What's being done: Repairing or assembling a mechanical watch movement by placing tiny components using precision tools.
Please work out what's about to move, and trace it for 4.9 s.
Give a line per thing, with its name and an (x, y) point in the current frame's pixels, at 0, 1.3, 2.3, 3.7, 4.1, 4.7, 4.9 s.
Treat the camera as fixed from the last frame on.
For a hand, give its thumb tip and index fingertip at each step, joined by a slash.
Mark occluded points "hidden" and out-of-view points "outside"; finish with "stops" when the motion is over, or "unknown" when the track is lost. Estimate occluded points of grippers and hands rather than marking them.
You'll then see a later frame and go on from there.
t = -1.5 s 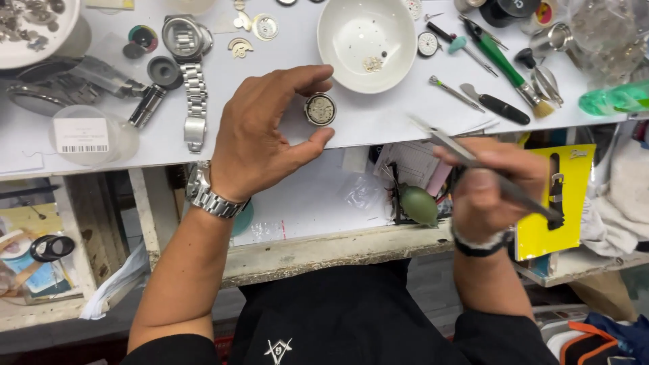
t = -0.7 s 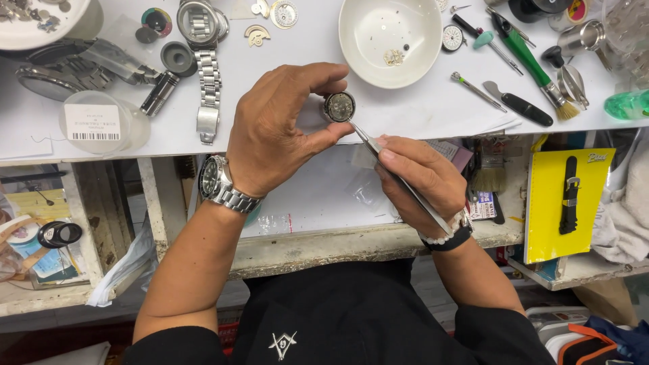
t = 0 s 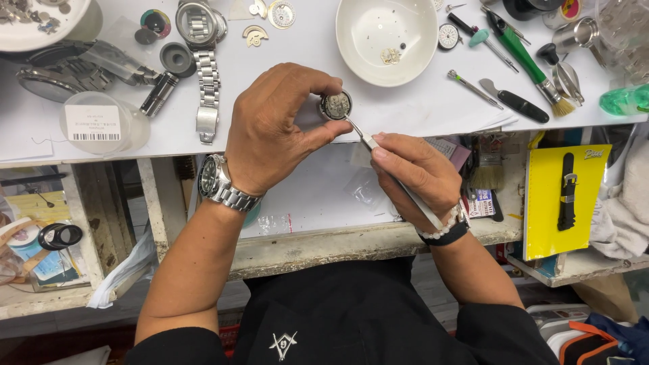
steel tweezers: (396, 174) (385, 173) (377, 178) (361, 170) (365, 175) (373, 159) (426, 116)
small metal watch wheel: hidden hidden hidden hidden hidden (370, 85) (399, 50)
left hand: (356, 118)/(333, 93) (351, 115)/(331, 106) (350, 117)/(334, 105) (349, 117)/(332, 107) (348, 116)/(333, 93) (354, 128)/(315, 55) (344, 123)/(316, 52)
right hand: (378, 163)/(376, 155) (375, 156)/(372, 152) (373, 157)/(371, 155) (367, 153)/(360, 154) (372, 151)/(363, 154) (389, 138)/(391, 137) (437, 94)/(448, 84)

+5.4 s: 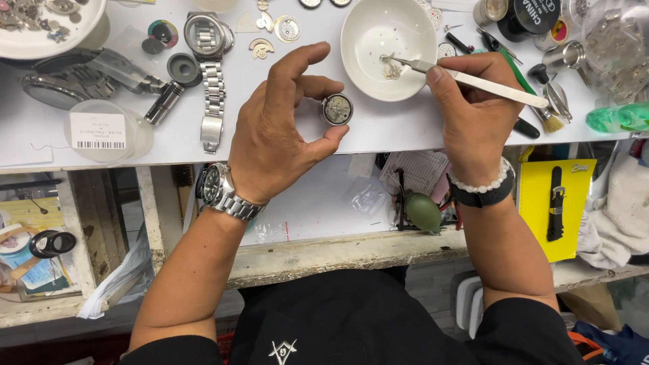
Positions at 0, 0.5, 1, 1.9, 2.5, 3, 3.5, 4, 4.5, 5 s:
steel tweezers: (471, 81) (564, 115) (475, 123) (474, 135) stops
small screwdriver with green band: (469, 108) (469, 108) (469, 108) (477, 103) (514, 58) (395, 91) (360, 104) (355, 109) stops
left hand: (338, 126)/(318, 55) (356, 135)/(316, 42) (347, 128)/(318, 48) (343, 130)/(324, 51) (355, 136)/(327, 50) (354, 138)/(323, 53) (344, 137)/(324, 53) stops
right hand: (435, 68)/(447, 67) (571, 107)/(539, 105) (463, 125)/(468, 115) (480, 110)/(484, 102) (522, 56)/(522, 61) (391, 96)/(441, 64) (367, 112)/(406, 87) (359, 108)/(393, 92) (356, 104)/(374, 89) (372, 108)/(391, 82)

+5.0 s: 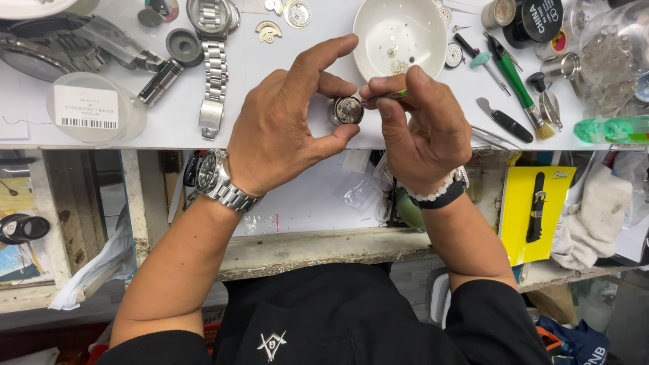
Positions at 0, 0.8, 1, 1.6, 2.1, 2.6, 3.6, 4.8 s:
small screwdriver with green band: (387, 96) (384, 99) (382, 99) (381, 98) (380, 97) (389, 100) (387, 96) (482, 65)
left hand: (353, 132)/(347, 45) (353, 133)/(347, 46) (353, 130)/(349, 58) (353, 132)/(346, 65) stops
right hand: (388, 102)/(416, 76) (382, 105)/(408, 84) (378, 103)/(401, 81) (369, 98)/(397, 82) (393, 87)/(404, 72) (374, 90)/(398, 73) (370, 91)/(401, 70) (494, 62)/(529, 38)

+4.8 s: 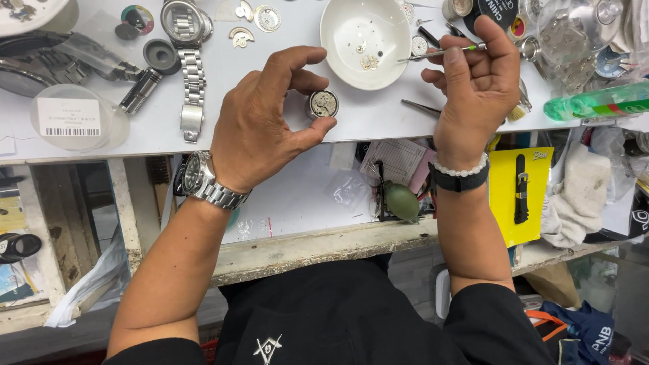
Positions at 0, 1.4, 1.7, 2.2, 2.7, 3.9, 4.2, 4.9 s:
steel tweezers: (431, 111) (539, 116) (422, 139) (407, 140) (379, 155) (387, 152) (400, 146) (435, 119)
small screwdriver with green band: (443, 53) (441, 78) stops
tiny watch gear: hidden hidden hidden hidden hidden (333, 103) (346, 94) (379, 82)
left hand: (328, 122)/(315, 58) (332, 117)/(327, 49) (329, 112)/(330, 51) (333, 108)/(334, 58) (332, 107)/(333, 90) (334, 112)/(322, 41) stops
right hand: (454, 49)/(481, 24) (502, 118)/(537, 111) (406, 156)/(409, 133) (382, 147)/(387, 131) (366, 158)/(364, 151) (376, 155)/(375, 148) (384, 147)/(393, 141) (433, 123)/(432, 116)

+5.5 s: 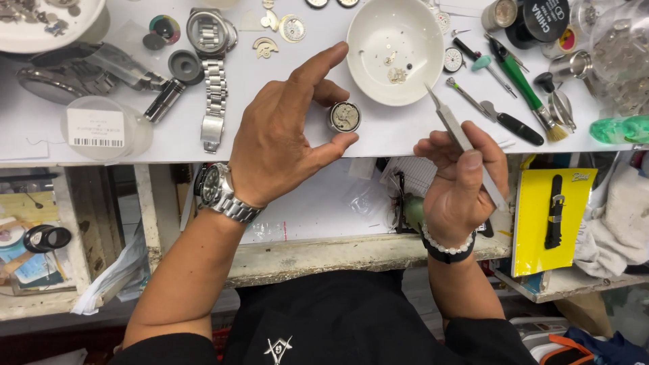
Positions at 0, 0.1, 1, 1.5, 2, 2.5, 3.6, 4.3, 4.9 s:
steel tweezers: (467, 148) (455, 164) (501, 196) (460, 137) (466, 163) stops
small screwdriver with green band: (471, 99) (471, 99) (471, 99) (471, 99) (464, 95) (382, 113) (378, 115) (370, 108) (377, 114)
tiny watch gear: (426, 84) (407, 101) hidden hidden hidden hidden hidden hidden hidden
right hand: (473, 157)/(470, 127) (442, 163)/(450, 145) (422, 213)/(454, 166) (455, 127)/(468, 109) (456, 96)/(520, 63) (375, 119)/(412, 89) (372, 118)/(398, 101) (365, 106)/(387, 82) (375, 114)/(394, 93)

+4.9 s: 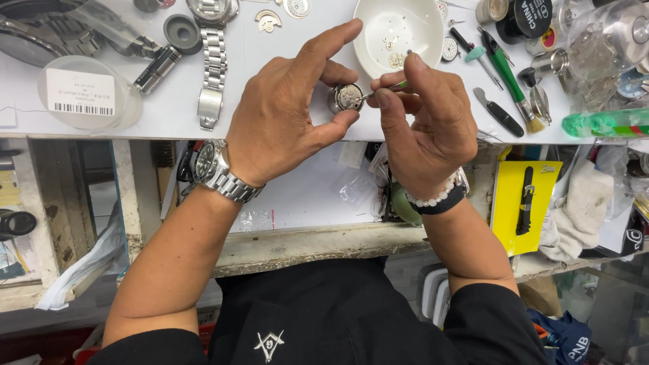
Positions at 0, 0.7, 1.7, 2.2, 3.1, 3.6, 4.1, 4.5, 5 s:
small screwdriver with green band: (389, 89) (385, 92) (392, 87) (439, 66) (409, 104) (390, 96) (387, 96) stops
right hand: (386, 90)/(414, 65) (382, 93)/(409, 68) (396, 88)/(425, 60) (451, 65)/(493, 41) (404, 108)/(435, 81) (385, 103)/(423, 70) (380, 103)/(417, 69) (377, 100)/(414, 67) (377, 100)/(413, 65)

